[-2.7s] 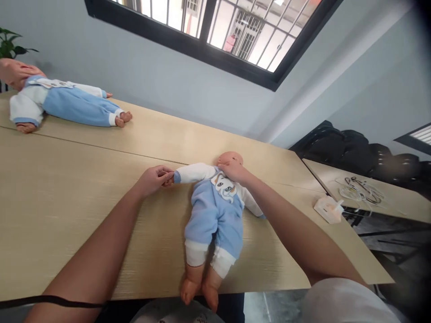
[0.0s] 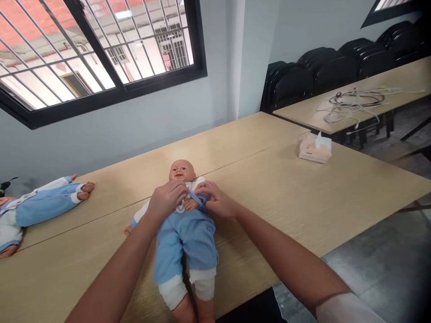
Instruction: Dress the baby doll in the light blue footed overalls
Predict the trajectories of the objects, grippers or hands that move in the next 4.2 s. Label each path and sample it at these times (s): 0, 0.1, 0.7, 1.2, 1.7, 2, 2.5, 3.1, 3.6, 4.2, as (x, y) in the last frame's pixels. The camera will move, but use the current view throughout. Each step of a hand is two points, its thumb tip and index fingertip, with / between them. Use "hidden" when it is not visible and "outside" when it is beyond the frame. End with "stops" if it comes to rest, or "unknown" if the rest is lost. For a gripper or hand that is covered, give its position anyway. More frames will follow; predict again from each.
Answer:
baby doll in white top: (185, 215) (185, 215) (184, 215) (183, 217) (179, 221) (176, 223) (177, 222) (179, 227) (178, 222) (176, 222)
light blue overalls with elephant bib: (185, 235) (185, 234) (186, 238) (183, 241) (180, 246) (177, 247) (177, 248) (178, 252) (171, 239) (169, 237)
left hand: (186, 189)/(187, 192) (186, 191)/(186, 195) (199, 214)/(195, 202) (196, 222)/(198, 207) (191, 222)/(194, 208) (187, 219)/(188, 207) (190, 222)/(192, 209) (191, 244)/(199, 233) (162, 204)/(166, 195) (163, 202)/(165, 194)
right hand: (203, 201)/(193, 195) (199, 197)/(197, 199) (197, 193)/(198, 199) (204, 204)/(210, 208) (207, 216)/(215, 220) (208, 219)/(210, 219) (200, 200)/(207, 207) (204, 186)/(213, 193) (207, 185)/(204, 196) (204, 194)/(208, 196)

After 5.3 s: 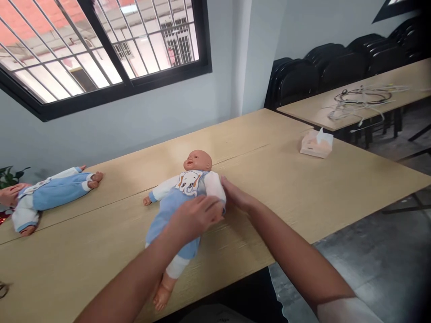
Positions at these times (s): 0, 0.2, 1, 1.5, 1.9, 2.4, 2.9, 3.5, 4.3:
baby doll in white top: (185, 202) (185, 203) (191, 193) (191, 198) (191, 199) (187, 203) (182, 206) (187, 203) (190, 205)
light blue overalls with elephant bib: (176, 214) (178, 212) (191, 201) (190, 210) (188, 215) (180, 222) (181, 218) (184, 216) (184, 221)
left hand: (218, 211)/(221, 206) (233, 224)/(234, 222) (168, 254)/(167, 262) (183, 283)/(178, 282) (180, 289)/(183, 277) (178, 291)/(179, 285) (167, 293)/(166, 280) (171, 295)/(171, 284) (210, 304)/(213, 295)
right hand: (214, 180)/(207, 190) (212, 190)/(210, 184) (197, 219)/(199, 215) (190, 253)/(189, 257) (182, 258)/(184, 258) (176, 271)/(180, 279) (190, 248)/(192, 253) (215, 254)/(213, 248) (215, 270)/(212, 272)

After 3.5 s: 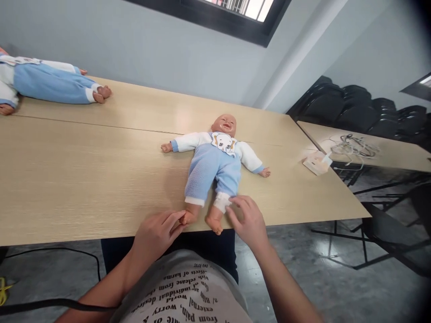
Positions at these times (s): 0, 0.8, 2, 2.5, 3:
left hand: (181, 222)/(183, 214) (218, 235)/(223, 230) (192, 168)/(199, 166) (177, 149)/(176, 144) (198, 148)/(199, 147)
right hand: (230, 205)/(229, 201) (228, 215)/(226, 216) (250, 166)/(255, 160) (260, 166)/(260, 167) (244, 155)/(237, 154)

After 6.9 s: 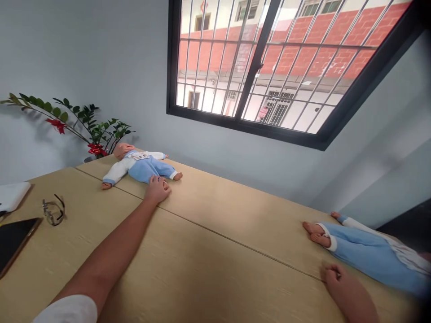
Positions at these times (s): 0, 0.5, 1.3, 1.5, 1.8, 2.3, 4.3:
baby doll in white top: (138, 167) (169, 197) (231, 306) (234, 313) (234, 313) (225, 316) (231, 322)
light blue overalls with elephant bib: (145, 169) (178, 203) outside outside outside outside outside
left hand: (169, 188)/(167, 182) (189, 249)/(194, 235) outside outside (215, 251)/(217, 239) (211, 260)/(204, 253) unknown
right hand: (326, 272)/(324, 275) (327, 280)/(323, 282) (336, 304)/(325, 297) (334, 303)/(324, 297) (340, 301)/(329, 291) (210, 237)/(206, 248) (308, 297)/(296, 291)

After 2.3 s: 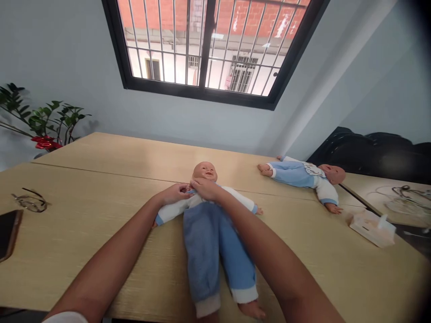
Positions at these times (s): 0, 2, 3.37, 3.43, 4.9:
baby doll in white top: (207, 218) (210, 216) (215, 213) stops
light blue overalls with elephant bib: (212, 238) (211, 237) (211, 230) (216, 228) hidden
right hand: (191, 181)/(190, 190) (253, 194)/(247, 194) (225, 194)/(225, 194) (226, 193)/(226, 194) unknown

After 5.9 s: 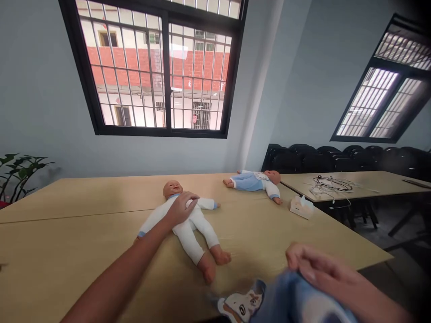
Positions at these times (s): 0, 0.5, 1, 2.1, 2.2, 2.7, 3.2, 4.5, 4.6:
light blue overalls with elephant bib: (286, 303) (218, 207) (208, 213) (203, 246) (203, 250) (203, 253) (197, 240) (199, 246) (199, 249)
left hand: (195, 200)/(197, 201) (204, 225)/(206, 218) (192, 240)/(193, 224) (172, 247)/(180, 229) (179, 238)/(188, 227) (195, 229)/(198, 225) (182, 219)/(181, 208) (186, 224)/(186, 222) (183, 222)/(186, 222)
right hand: (285, 249)/(284, 260) (227, 159)/(228, 162) (226, 223)/(226, 228) (204, 231)/(196, 226) (205, 220)/(203, 217) (203, 219)/(203, 214) (193, 194)/(192, 193) (186, 224)/(184, 220) (189, 234)/(190, 229)

